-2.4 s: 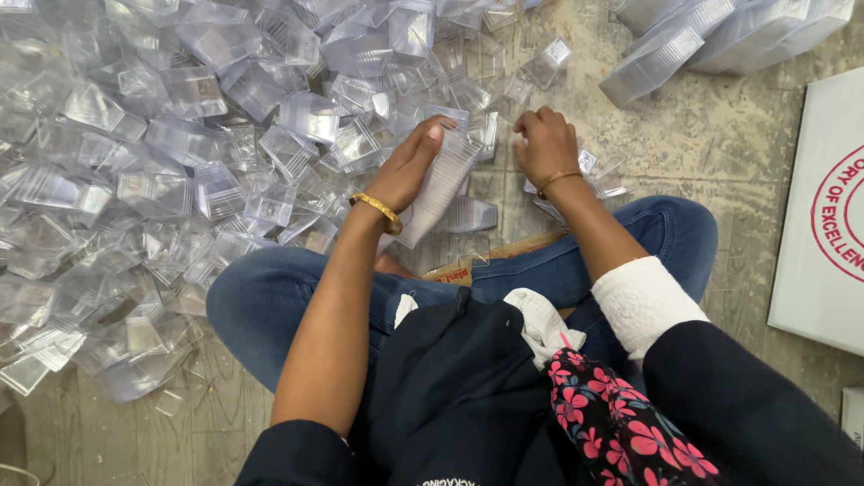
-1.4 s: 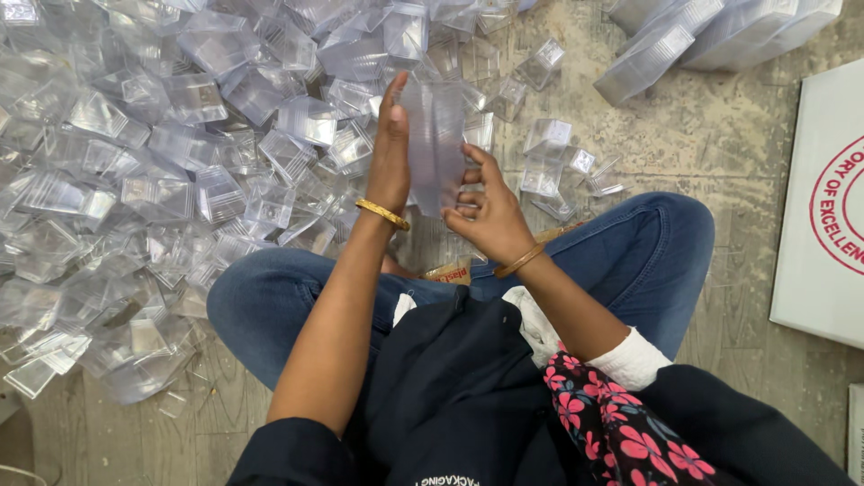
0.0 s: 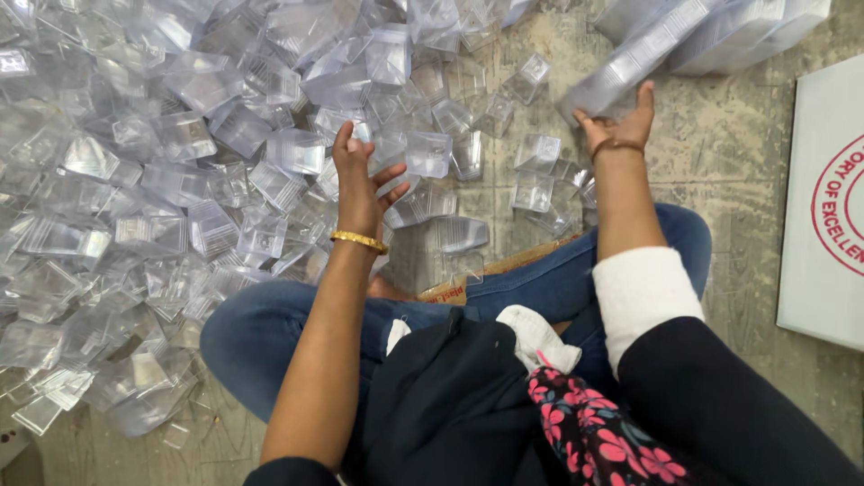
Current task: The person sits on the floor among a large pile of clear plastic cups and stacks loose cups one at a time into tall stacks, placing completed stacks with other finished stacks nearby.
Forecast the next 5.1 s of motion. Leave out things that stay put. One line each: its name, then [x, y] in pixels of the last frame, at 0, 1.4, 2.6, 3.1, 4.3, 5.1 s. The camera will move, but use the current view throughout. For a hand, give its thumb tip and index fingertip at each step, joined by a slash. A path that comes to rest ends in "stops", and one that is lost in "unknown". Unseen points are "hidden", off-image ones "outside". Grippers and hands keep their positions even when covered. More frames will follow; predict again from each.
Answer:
stack of clear plastic cups: [610, 81] [619, 35] stops
stack of clear plastic cups: hidden [426, 144] [450, 175] [428, 146] [427, 170] [450, 186]
clear plastic cup: [532, 193] [545, 181] hidden hidden hidden hidden
clear plastic cup: [537, 154] [537, 154] [537, 154] [537, 154] [537, 154] [528, 138]
left hand: [351, 140]/[348, 125] [390, 133]/[398, 120] [463, 182]/[454, 143] [412, 140]/[417, 103] [420, 144]/[420, 151] [454, 170]/[448, 157]
right hand: [658, 65]/[630, 69] [565, 208]/[571, 161] [490, 197]/[480, 172] [541, 184]/[544, 179] [559, 178]/[565, 168] [482, 128]/[470, 124]

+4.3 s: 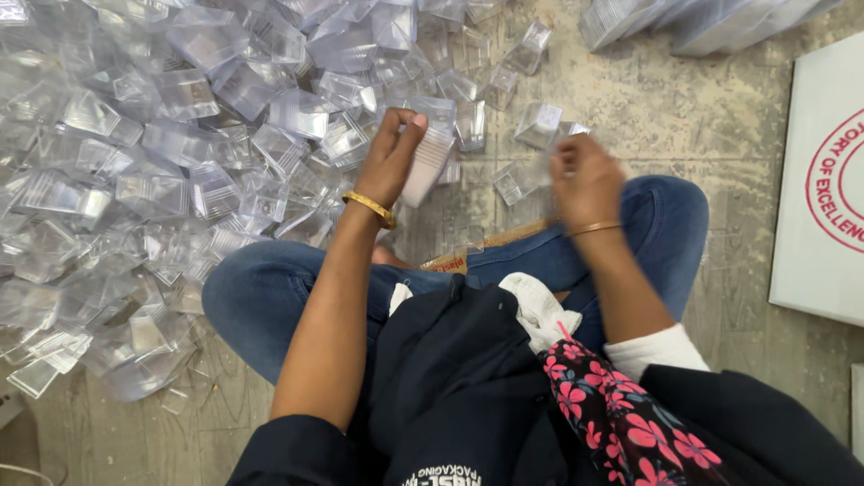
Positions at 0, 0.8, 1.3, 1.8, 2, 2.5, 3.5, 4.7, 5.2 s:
stack of clear plastic cups: [427, 151] [449, 169] [429, 167] [428, 169] [411, 170] [431, 162] [432, 160] [431, 165] [422, 168]
clear plastic cup: [539, 124] [531, 118] [527, 115] [459, 109] [466, 94] hidden hidden hidden hidden
left hand: [421, 124]/[420, 132] [454, 152]/[448, 140] [424, 133]/[417, 140] [421, 131]/[421, 139] [406, 121]/[405, 133] [419, 124]/[413, 132] [430, 127]/[418, 135] [403, 106]/[436, 111] [405, 111]/[427, 114]
right hand: [558, 163]/[564, 154] [482, 111]/[471, 106] [516, 120]/[525, 104] [480, 87]/[473, 96] [471, 63]/[457, 57] [511, 102]/[499, 93] [463, 70]/[466, 67] [477, 168]/[468, 111] [511, 164]/[509, 114]

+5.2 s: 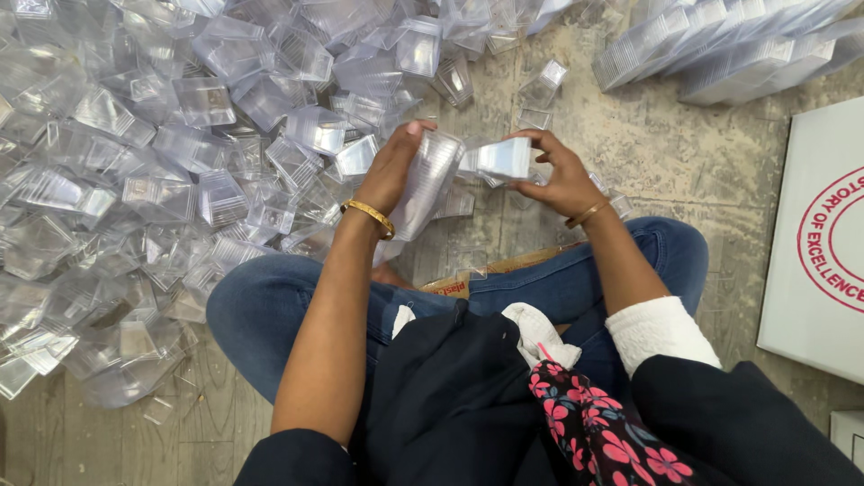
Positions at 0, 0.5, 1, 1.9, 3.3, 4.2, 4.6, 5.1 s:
stack of clear plastic cups: [425, 185] [454, 182] [444, 159] [635, 132] [702, 64] stops
left hand: [413, 128]/[434, 132] [430, 139]/[454, 127] [391, 126]/[390, 91] [416, 132]/[432, 123] [344, 129]/[295, 118] [370, 59]/[326, 36] unknown
right hand: [512, 187]/[514, 138] [500, 198]/[494, 127] [446, 230]/[476, 176] [646, 131]/[652, 126] [424, 275]/[381, 233] [453, 215]/[457, 203] [412, 226]/[411, 209] [417, 261]/[399, 242]

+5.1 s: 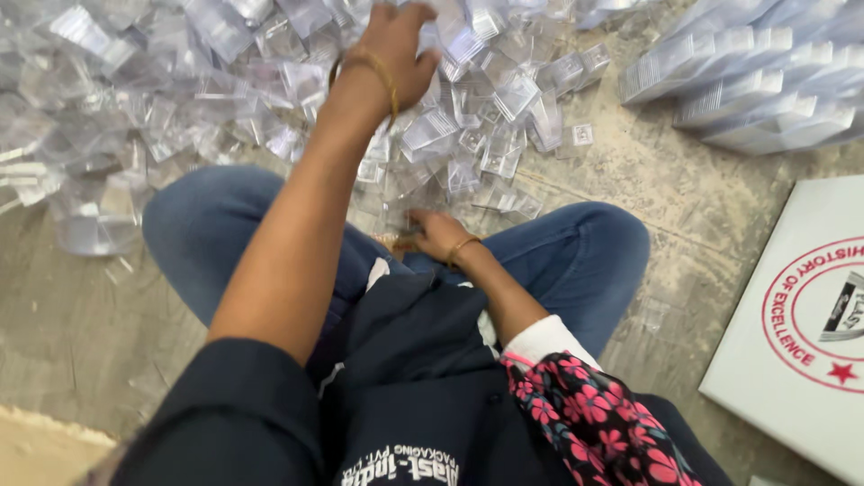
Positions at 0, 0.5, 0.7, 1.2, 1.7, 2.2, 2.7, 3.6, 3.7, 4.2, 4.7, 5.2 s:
stack of clear plastic cups: hidden [411, 68] [421, 73] [415, 78] [449, 139] [433, 115] [440, 124] [442, 165] [438, 167] [441, 135] [429, 137] [436, 154]
clear plastic cup: hidden hidden hidden hidden hidden hidden [520, 200] [501, 194] [495, 184] hidden hidden hidden
left hand: [440, 55]/[432, 15] [406, 71]/[400, 44] [427, 80]/[420, 58] [428, 98]/[420, 73] [477, 106]/[471, 120] [449, 70]/[437, 101] [461, 87]/[439, 101] [465, 143]/[453, 139] [467, 154]/[461, 146] [461, 101]/[454, 107] [446, 101]/[438, 107] [455, 116]/[455, 112]
right hand: [409, 233]/[398, 210] [433, 242]/[437, 233] [437, 256]/[438, 246] [469, 191]/[479, 183] [511, 153]/[503, 149] [491, 221]/[491, 207] [514, 201]/[525, 194] [520, 190]/[517, 187] [514, 187]/[508, 183] [538, 131]/[562, 120] [549, 101]/[554, 79] [484, 141]/[478, 131]

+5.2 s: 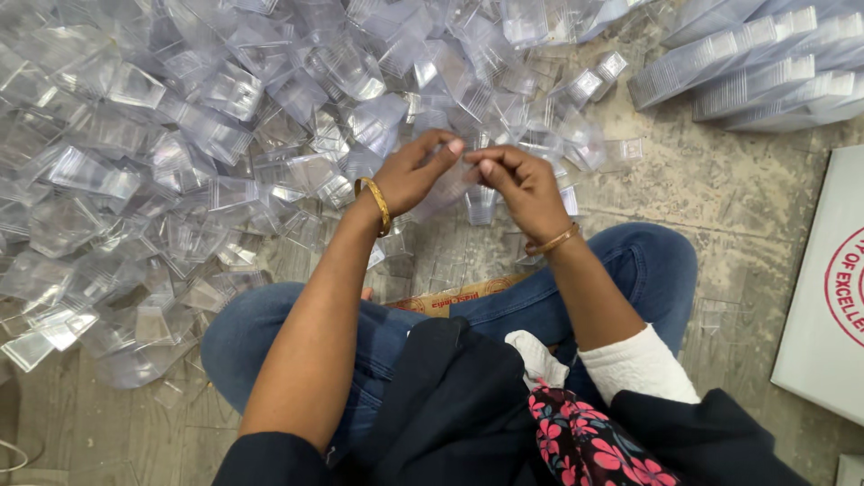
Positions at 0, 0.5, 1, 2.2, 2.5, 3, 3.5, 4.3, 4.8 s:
stack of clear plastic cups: [443, 182] [433, 181] [457, 193] [435, 177] [433, 179] [447, 190] [434, 171] [440, 152] [437, 123]
left hand: [456, 143]/[453, 136] [452, 138]/[437, 156] [479, 146]/[481, 130] [452, 130]/[449, 129] [453, 134]/[448, 136] [475, 149]/[467, 119] [452, 126]/[447, 107] [442, 101]/[453, 76] [402, 72]/[397, 31]
right hand: [488, 159]/[480, 150] [528, 167]/[538, 113] [520, 130]/[492, 151] [550, 110]/[560, 114] [511, 100]/[522, 107] [497, 151]/[483, 161] [502, 170]/[514, 163] [553, 86]/[553, 60] [442, 187]/[478, 121]

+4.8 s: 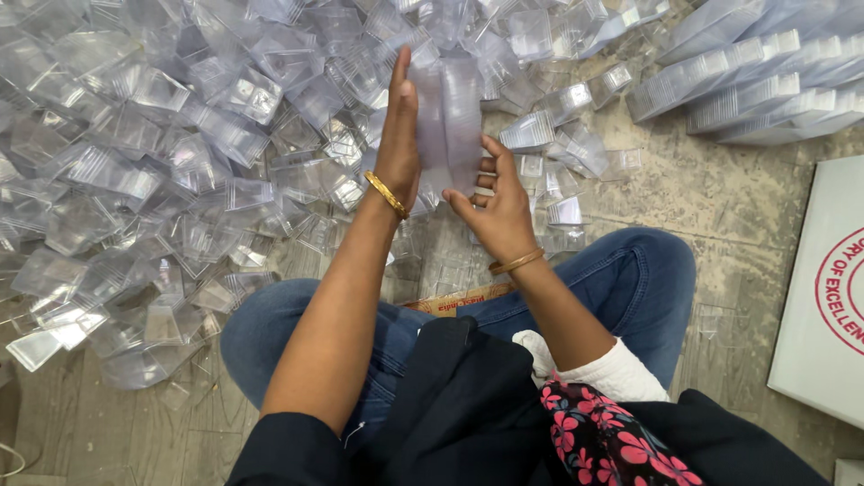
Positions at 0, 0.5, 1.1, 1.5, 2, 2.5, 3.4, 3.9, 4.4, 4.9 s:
stack of clear plastic cups: [450, 128] [451, 158] [704, 128] [681, 101] [680, 140] [687, 107] stops
short stack of clear plastic cups: hidden hidden hidden hidden hidden hidden [439, 160] [431, 155] [449, 182] [450, 172]
clear plastic cup: hidden hidden hidden hidden hidden hidden hidden [491, 213] [513, 181] hidden
left hand: [408, 85]/[403, 46] [408, 90]/[462, 86] [419, 109]/[425, 104] [410, 116]/[419, 112] [405, 114]/[413, 110] [401, 118]/[407, 112] [449, 136]/[446, 121] [439, 124]/[427, 116] [474, 156]/[457, 144] [469, 141]/[456, 149]
right hand: [445, 196]/[479, 133] [424, 247]/[467, 112] [776, 121]/[708, 132] [741, 92]/[701, 106] [735, 127]/[710, 122] [582, 117]/[592, 118] [490, 200]/[495, 175] [493, 229]/[484, 202] [529, 189]/[520, 186] [535, 141]/[521, 118]

